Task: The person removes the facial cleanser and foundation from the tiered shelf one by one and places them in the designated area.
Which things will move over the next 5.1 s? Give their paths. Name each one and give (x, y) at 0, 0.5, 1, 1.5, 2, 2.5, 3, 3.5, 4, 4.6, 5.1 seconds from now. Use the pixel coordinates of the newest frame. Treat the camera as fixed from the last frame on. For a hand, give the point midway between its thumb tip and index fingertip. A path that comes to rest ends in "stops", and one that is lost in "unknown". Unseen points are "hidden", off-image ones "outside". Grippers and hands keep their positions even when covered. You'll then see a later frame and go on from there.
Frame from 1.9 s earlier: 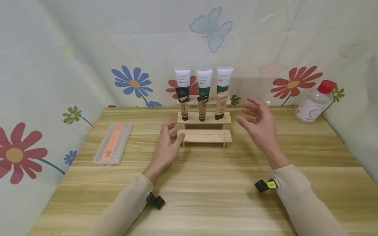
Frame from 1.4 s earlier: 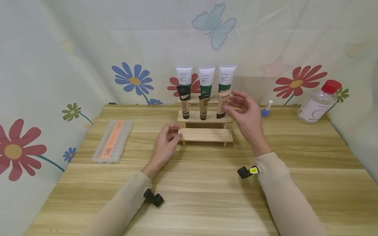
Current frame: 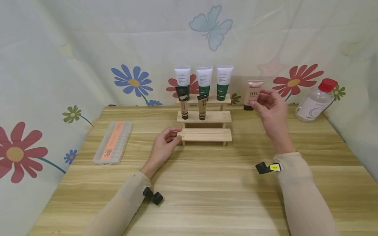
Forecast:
peach BB cream tube: (252, 96) (295, 95) (332, 101) (317, 128) (309, 136) (306, 138) (308, 140) stops
right hand: (247, 96) (290, 95) (326, 101) (309, 126) (304, 133) (304, 135) (307, 136) (310, 120) (275, 97) (222, 95) (202, 100)

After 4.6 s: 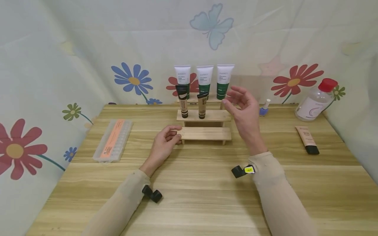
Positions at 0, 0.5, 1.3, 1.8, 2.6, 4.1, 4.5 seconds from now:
small tan foundation tube: (202, 106) (202, 106) (204, 106) (219, 100) (279, 90) (276, 126) (273, 132)
right hand: (222, 94) (202, 99) (199, 103) (213, 97) (273, 87) (271, 122) (268, 128)

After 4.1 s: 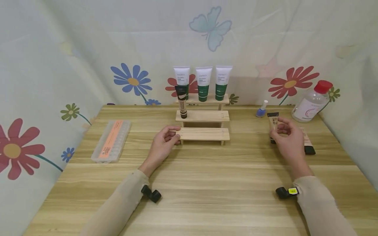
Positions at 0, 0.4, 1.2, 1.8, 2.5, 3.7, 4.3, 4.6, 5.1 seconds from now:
small tan foundation tube: (273, 127) (271, 132) (270, 135) stops
black and beige foundation tube: (182, 102) (182, 102) (182, 102) (182, 102) (182, 102) (182, 101) (185, 101) (194, 99) (217, 94)
right hand: (268, 123) (265, 129) (265, 130) (273, 120) (235, 97) (178, 102) (181, 101) (189, 99) (212, 96)

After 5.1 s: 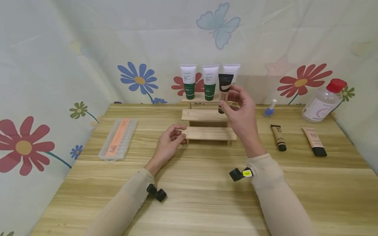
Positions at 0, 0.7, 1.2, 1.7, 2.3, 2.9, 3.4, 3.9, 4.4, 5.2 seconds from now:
black and beige foundation tube: (224, 93) (269, 92) (268, 104) (257, 125) (251, 134) stops
right hand: (219, 95) (261, 92) (262, 103) (253, 122) (247, 130) (247, 132) (249, 129) (256, 115) (249, 95) (226, 81)

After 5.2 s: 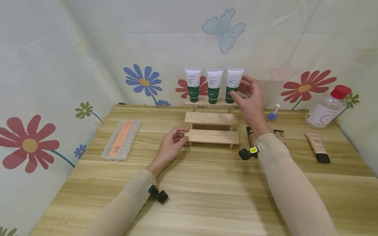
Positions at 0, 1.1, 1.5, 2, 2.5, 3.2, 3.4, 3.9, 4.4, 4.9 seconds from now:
white and green cleanser tube: (233, 85) (240, 92) (246, 95) (278, 92) (322, 104) (343, 149) (345, 164) (341, 185) (337, 187) (336, 187)
right hand: (230, 85) (236, 91) (243, 94) (273, 92) (317, 103) (337, 147) (339, 159) (337, 175) (333, 178) (333, 179)

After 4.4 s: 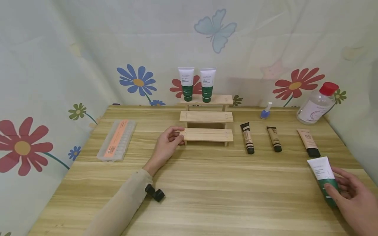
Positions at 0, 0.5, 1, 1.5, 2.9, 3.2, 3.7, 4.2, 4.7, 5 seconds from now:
white and green cleanser tube: (207, 85) (207, 85) (207, 85) (207, 85) (207, 85) (207, 85) (208, 85) (208, 85) (211, 87) (219, 91)
right hand: (323, 172) (323, 173) (330, 172) (335, 161) (235, 89) (220, 85) (206, 83) (205, 84) (209, 86) (216, 90)

